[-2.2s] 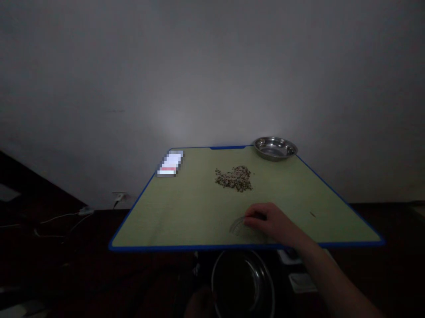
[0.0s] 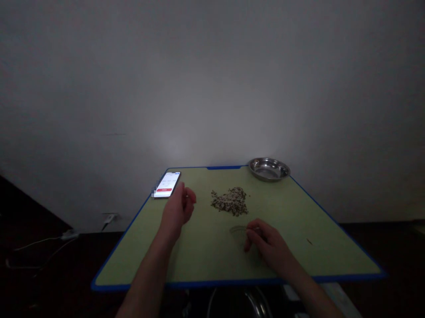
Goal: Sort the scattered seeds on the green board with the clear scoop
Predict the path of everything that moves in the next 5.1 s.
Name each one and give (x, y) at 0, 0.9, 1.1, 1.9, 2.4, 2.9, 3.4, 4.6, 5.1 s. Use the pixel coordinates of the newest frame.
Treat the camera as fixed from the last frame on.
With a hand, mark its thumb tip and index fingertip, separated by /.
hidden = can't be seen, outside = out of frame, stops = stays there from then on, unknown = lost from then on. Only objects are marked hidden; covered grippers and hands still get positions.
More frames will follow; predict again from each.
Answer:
clear plastic protractor-shaped scoop: (244, 238) (238, 234) (238, 239) (261, 194) (256, 206) (259, 212) (252, 228) (242, 209) (247, 216)
left hand: (182, 183)/(194, 201) (193, 183)/(196, 195) stops
right hand: (247, 231)/(246, 236) (242, 234)/(240, 231) (241, 235)/(241, 236) (264, 191)/(260, 188) (258, 203)/(255, 202) (261, 209)/(258, 210) (253, 221)/(252, 222) (243, 204)/(242, 205) (244, 210)/(244, 214)

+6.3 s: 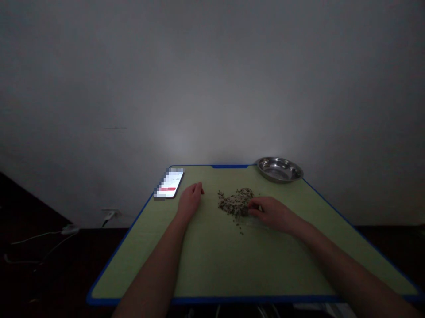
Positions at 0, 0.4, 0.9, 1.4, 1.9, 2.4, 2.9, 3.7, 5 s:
clear plastic protractor-shaped scoop: (252, 216) (252, 215) (250, 216) (244, 207) (248, 201) (263, 212) (245, 208) (239, 207) (248, 209)
right hand: (252, 211)/(249, 214) (250, 209)/(247, 210) (248, 210)/(245, 211) (244, 204)/(245, 206) (248, 196)/(248, 197) (262, 206)/(261, 209) (242, 203)/(242, 206) (236, 202)/(236, 203) (247, 205)/(248, 207)

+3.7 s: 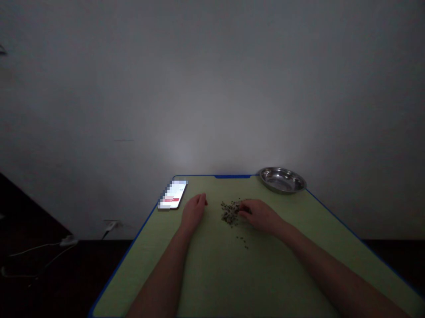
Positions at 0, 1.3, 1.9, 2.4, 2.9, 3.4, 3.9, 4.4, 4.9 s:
clear plastic protractor-shaped scoop: (243, 218) (253, 221) (250, 209) (252, 216) (270, 210) (284, 228) (270, 211) (269, 213) (264, 213)
pile of seeds: (234, 212) (241, 207) stops
right hand: (241, 213)/(241, 214) (252, 217)/(253, 218) (246, 205)/(247, 206) (249, 213)/(249, 214) (267, 206)/(269, 209) (280, 223)/(282, 226) (267, 204)/(269, 207) (265, 206)/(266, 210) (262, 206)/(262, 209)

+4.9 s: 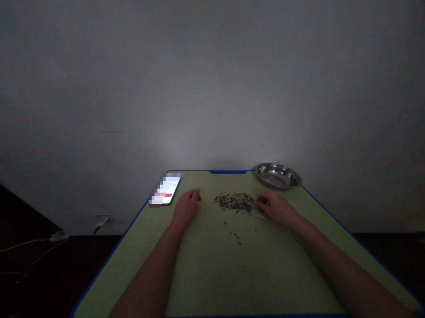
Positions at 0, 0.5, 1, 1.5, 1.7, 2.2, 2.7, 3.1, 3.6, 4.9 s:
clear plastic protractor-shaped scoop: (258, 209) (255, 215) (251, 226) (246, 220) (241, 217) (238, 217) (234, 225) (237, 238) (252, 227) (218, 208)
right hand: (256, 203)/(256, 205) (254, 207)/(253, 209) (250, 219)/(250, 221) (245, 213)/(245, 215) (240, 211)/(241, 214) (236, 211)/(236, 213) (232, 218)/(232, 219) (235, 231)/(234, 231) (251, 222)/(250, 225) (219, 204)/(222, 205)

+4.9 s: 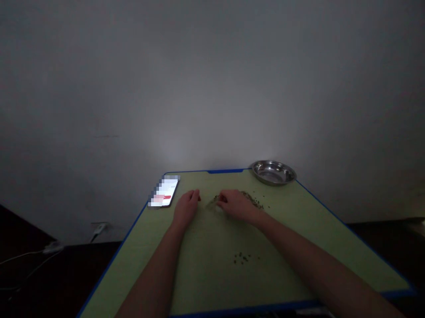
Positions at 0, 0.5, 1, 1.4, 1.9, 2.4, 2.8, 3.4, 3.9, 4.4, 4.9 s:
clear plastic protractor-shaped scoop: (217, 207) (226, 197) (221, 199) (226, 199) (231, 199) (226, 200) (228, 196) (231, 196) stops
pile of seeds: (240, 196) (232, 203) (230, 203) (231, 204) (235, 203) (234, 206) (236, 205) stops
right hand: (219, 203)/(221, 203) (226, 190)/(228, 195) (222, 192)/(224, 200) (226, 194)/(229, 199) (234, 193)/(235, 198) (228, 192)/(230, 198) (227, 188)/(231, 193) (231, 188)/(235, 193) stops

